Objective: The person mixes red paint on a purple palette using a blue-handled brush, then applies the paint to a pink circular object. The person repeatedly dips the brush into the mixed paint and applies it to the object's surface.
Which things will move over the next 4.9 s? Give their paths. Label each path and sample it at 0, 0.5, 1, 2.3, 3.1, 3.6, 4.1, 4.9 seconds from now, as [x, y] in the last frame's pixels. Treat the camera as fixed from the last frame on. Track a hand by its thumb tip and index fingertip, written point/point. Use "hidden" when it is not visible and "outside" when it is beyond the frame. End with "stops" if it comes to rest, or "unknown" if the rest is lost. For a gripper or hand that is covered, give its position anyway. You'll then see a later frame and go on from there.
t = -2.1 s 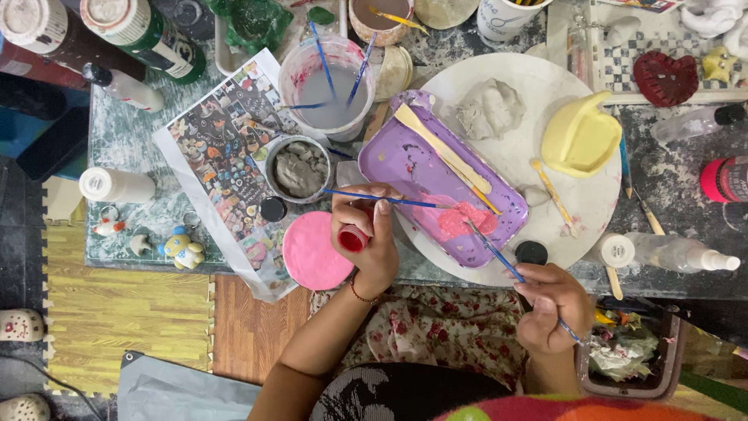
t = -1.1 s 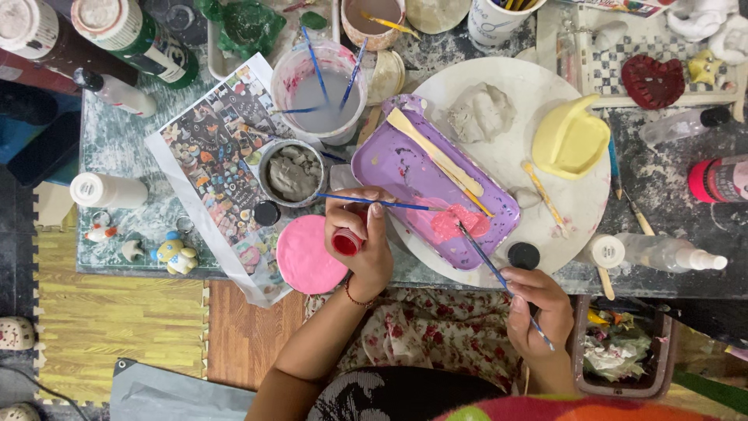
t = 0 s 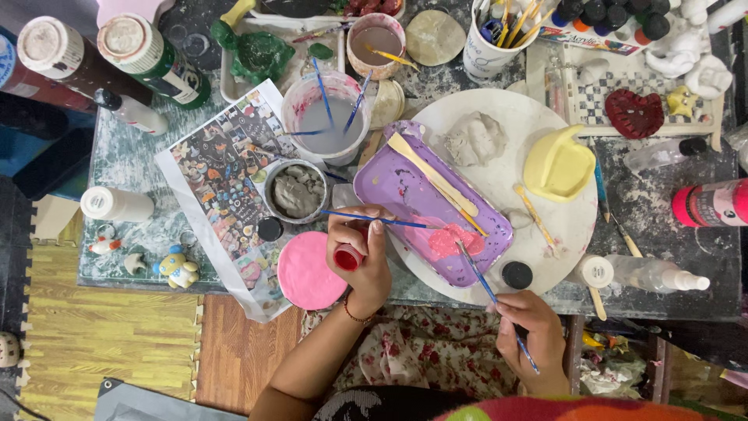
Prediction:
paint-speckled blue brush: [496, 301] [506, 307] [509, 310] [517, 291] [515, 245] [512, 221] [510, 214] [510, 214]
fine-tipped bright blue brush: [383, 220] [382, 219] [383, 220] [383, 221] [382, 219] [381, 219] [443, 242] [506, 261]
small red paint jar: [347, 257] [347, 256] [345, 258] [347, 257] [346, 257] [345, 256] [398, 283] [387, 239]
left hand: [377, 220]/[364, 243] [376, 218]/[363, 242] [376, 221]/[363, 243] [377, 221]/[364, 243] [375, 220]/[362, 243] [375, 220]/[362, 242] [443, 256]/[410, 277] [390, 253]/[392, 225]
right hand: [499, 311]/[510, 305] [508, 318]/[516, 309] [514, 324]/[522, 310] [524, 302]/[536, 295] [539, 256]/[548, 244] [535, 230]/[548, 208] [453, 248]/[456, 226] [479, 254]/[487, 250]

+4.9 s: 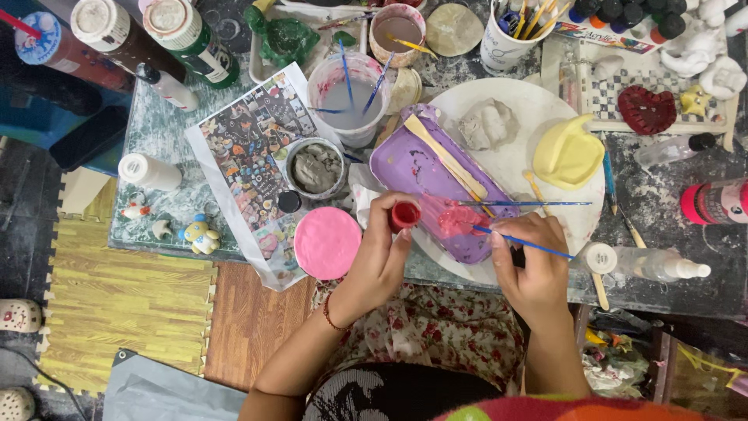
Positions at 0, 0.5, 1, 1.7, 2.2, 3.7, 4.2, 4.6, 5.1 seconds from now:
fine-tipped bright blue brush: [520, 241] [522, 251] [524, 255] [557, 274] [582, 287] [744, 358] outside outside [670, 195]
small red paint jar: [404, 215] [405, 213] [403, 212] [444, 233] [512, 270] [689, 347] [712, 268] hidden hidden
black paint jar cap: [525, 254] [525, 254] [525, 254] [525, 254] [548, 276] [724, 359] [747, 272] hidden hidden
left hand: [406, 229]/[410, 202] [416, 228]/[405, 193] [411, 228]/[395, 202] [449, 247]/[445, 219] [513, 286]/[519, 255] [680, 369]/[730, 349] [687, 273]/outside [693, 235]/[721, 208] [476, 214]/[476, 197]
right hand: [493, 234]/[501, 229] [492, 237]/[500, 231] [498, 241]/[504, 236] [594, 288]/[593, 271] [539, 293]/[549, 256] [699, 355]/[712, 346] [709, 263]/outside outside [702, 169]/[645, 152]

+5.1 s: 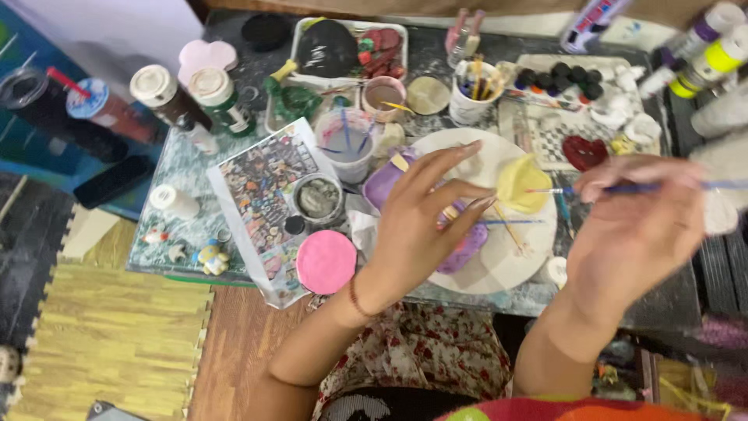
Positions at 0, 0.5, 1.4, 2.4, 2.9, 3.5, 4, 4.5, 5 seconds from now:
fine-tipped bright blue brush: [637, 188] [417, 234] [387, 262] [372, 258] [368, 255] stops
pink circular clay piece: [326, 261] [328, 256] [349, 251] [352, 257] stops
left hand: [480, 206]/[480, 190] [332, 271]/[297, 224] [336, 283]/[283, 229] [336, 290]/[282, 235] stops
right hand: [659, 165]/[615, 155] [423, 236]/[425, 232] [357, 257]/[359, 250] [339, 251]/[345, 247] [334, 250]/[344, 247] [333, 253]/[344, 250] [339, 250]/[349, 247] stops

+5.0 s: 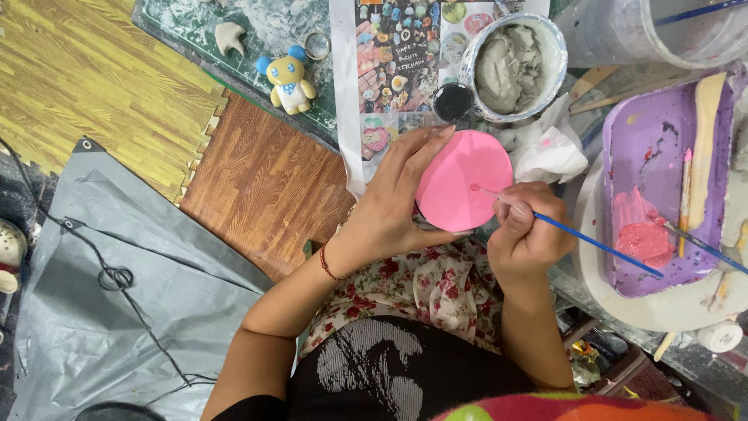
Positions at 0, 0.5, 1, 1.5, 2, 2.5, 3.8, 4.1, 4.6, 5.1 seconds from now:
fine-tipped bright blue brush: [569, 232] [666, 306] [745, 388] outside [712, 331] [713, 344] [590, 355] [580, 350] [579, 350] [616, 357]
pink circular clay piece: [464, 180] [461, 187] [537, 238] [564, 242] [555, 221] stops
left hand: [459, 234]/[445, 136] [457, 237]/[442, 146] [522, 289]/[513, 213] [533, 293]/[551, 215] [543, 263]/[534, 198] [545, 258]/[533, 192] [542, 272]/[523, 217] stops
right hand: [517, 202]/[513, 196] [655, 282]/[673, 267] [703, 352]/[716, 343] [709, 298]/[714, 301] [677, 275]/[690, 282] [675, 278]/[687, 281] [556, 297]/[577, 282] [548, 291]/[569, 283] [548, 289]/[569, 282] [568, 296]/[578, 271]

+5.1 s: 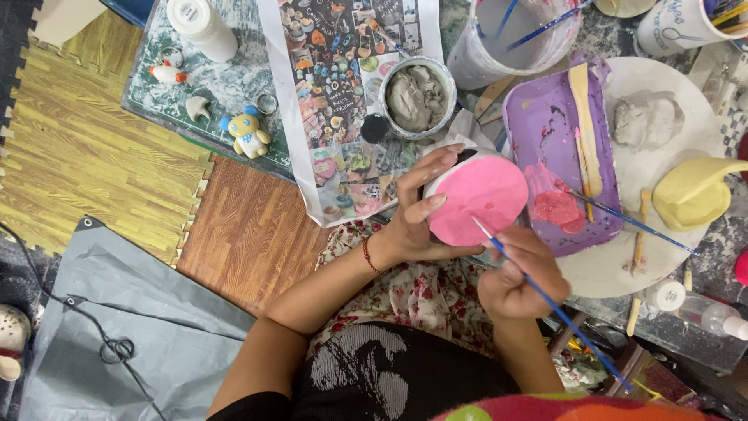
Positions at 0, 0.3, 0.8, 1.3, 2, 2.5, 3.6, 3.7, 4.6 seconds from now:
fine-tipped bright blue brush: [552, 304] [536, 297] [530, 293] [531, 294] [529, 300] [528, 302] [528, 298] [528, 298] [556, 296]
right hand: [504, 260]/[511, 239] [503, 260]/[503, 260] [500, 257]/[505, 256] [503, 261]/[512, 251] [497, 267]/[511, 253] [497, 268]/[507, 254] [500, 265]/[512, 252] [499, 264]/[509, 251] [528, 256]/[533, 248]

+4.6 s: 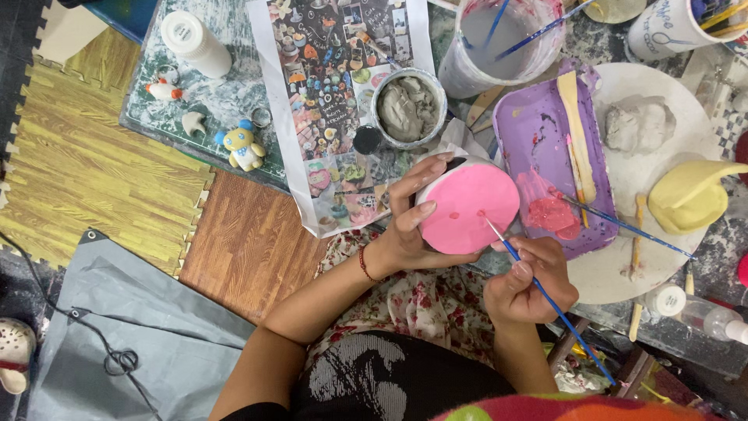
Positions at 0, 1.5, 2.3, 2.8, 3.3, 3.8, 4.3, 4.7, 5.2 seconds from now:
fine-tipped bright blue brush: [549, 301] [551, 303] [549, 305] [547, 306] [672, 301] [625, 285] [619, 281] [619, 321] [523, 305]
right hand: [520, 261]/[526, 253] [525, 265]/[517, 246] [522, 267]/[518, 251] [518, 266]/[523, 257] [634, 265]/[633, 264] [586, 237]/[593, 238] [579, 239]/[586, 236] [593, 279]/[608, 276] [488, 269]/[510, 262]

